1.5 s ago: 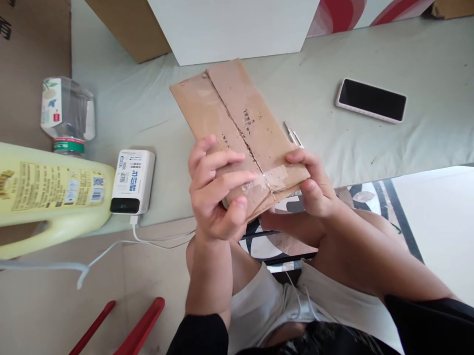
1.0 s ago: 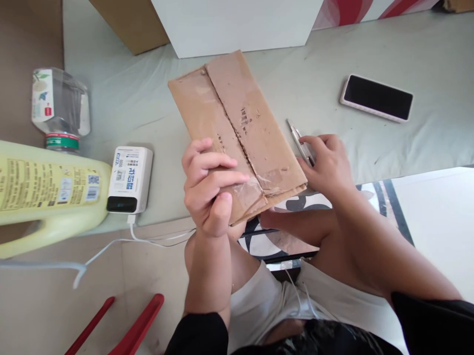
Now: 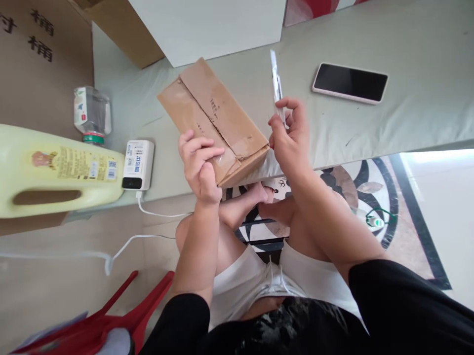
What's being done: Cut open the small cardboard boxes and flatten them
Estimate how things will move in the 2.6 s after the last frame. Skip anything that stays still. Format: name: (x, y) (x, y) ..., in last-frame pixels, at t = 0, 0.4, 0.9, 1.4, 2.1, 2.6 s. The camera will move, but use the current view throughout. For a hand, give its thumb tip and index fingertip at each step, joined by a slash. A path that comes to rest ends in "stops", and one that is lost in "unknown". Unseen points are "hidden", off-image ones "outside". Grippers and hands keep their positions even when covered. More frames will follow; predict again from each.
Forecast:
white utility knife: (277, 87) (315, 66) (320, 90) (304, 150) (303, 163) (317, 112)
left hand: (204, 163)/(223, 152) (207, 168)/(218, 156) (207, 164)/(222, 151) (249, 179)/(223, 146) (245, 181)/(224, 156) (243, 174)/(198, 142)
right hand: (272, 115)/(273, 106) (301, 97)/(303, 76) (297, 112)/(311, 53) (291, 143)/(283, 148) (278, 156)/(274, 162) (306, 103)/(304, 100)

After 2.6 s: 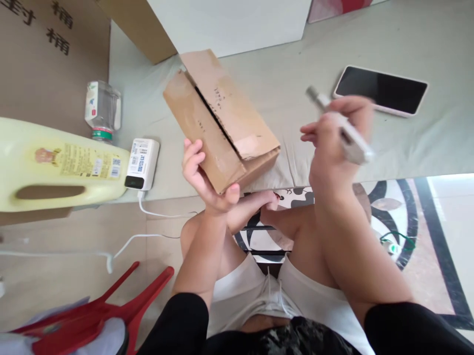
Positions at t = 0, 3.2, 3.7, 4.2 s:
small brown cardboard box: (221, 123) (234, 106) (238, 122) (215, 142)
left hand: (248, 190)/(202, 149) (170, 155)/(175, 153) unknown
right hand: (329, 115)/(327, 111) (271, 144)/(279, 130) (315, 128)/(306, 145) (323, 121)/(303, 141)

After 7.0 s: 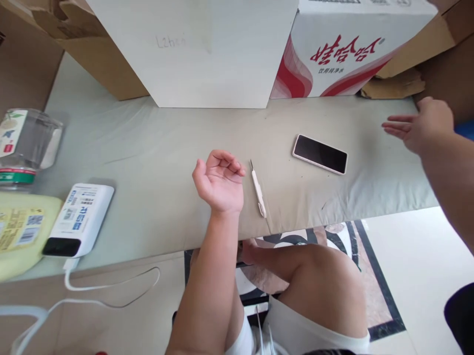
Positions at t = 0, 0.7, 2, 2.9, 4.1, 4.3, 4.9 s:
small brown cardboard box: (96, 54) (96, 54) (219, 226) (241, 190) (239, 185) (238, 185) (217, 154)
left hand: (196, 154)/(229, 163) (83, 200)/(113, 221) (4, 247)/(83, 205) (78, 230)/(161, 202) (172, 231)/(164, 187) (170, 225)/(183, 187) (130, 203)/(146, 187)
right hand: (422, 105)/(409, 99) (301, 92)/(292, 92) (242, 315)/(247, 337) (277, 232)/(266, 221) (298, 204)/(329, 165) (303, 209)/(280, 189) (287, 227)/(283, 172)

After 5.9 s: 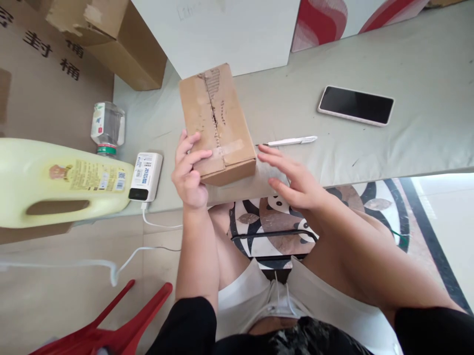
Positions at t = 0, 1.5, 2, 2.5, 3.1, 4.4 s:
small brown cardboard box: (218, 123) (234, 123) (232, 121) (232, 121) (236, 122) (220, 119)
white utility knife: (290, 142) (336, 154) (301, 169) (308, 168) (308, 173) (292, 146)
left hand: (189, 173)/(206, 154) (248, 181)/(232, 151) (248, 180)/(233, 152) (248, 179)/(233, 152) (246, 182)/(234, 154) (175, 160)/(172, 135)
right hand: (271, 178)/(254, 156) (344, 171)/(332, 164) (290, 172)/(281, 158) (292, 173)/(286, 152) (293, 180)/(280, 159) (277, 171)/(282, 149)

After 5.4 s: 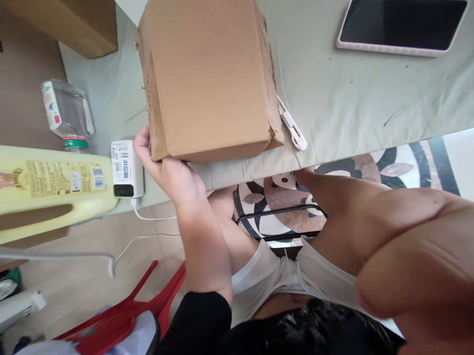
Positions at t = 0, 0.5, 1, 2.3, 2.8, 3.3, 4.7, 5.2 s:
small brown cardboard box: (209, 79) (209, 78) (204, 82) (230, 100) (234, 143) (212, 122) hidden hidden
left hand: (159, 137)/(146, 131) (169, 140)/(147, 133) (164, 141)/(146, 130) unknown

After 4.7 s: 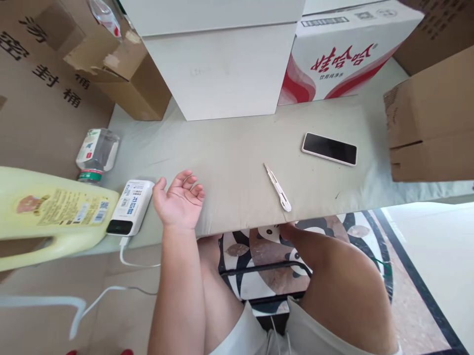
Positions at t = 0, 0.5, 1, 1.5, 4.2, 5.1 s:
small brown cardboard box: (130, 77) (130, 77) (130, 77) (134, 83) (209, 140) (248, 151)
left hand: (161, 176)/(185, 173) (168, 169)/(192, 168) (140, 184)/(159, 187) (146, 182)/(155, 182) (180, 170)/(193, 166) (219, 173)/(222, 192)

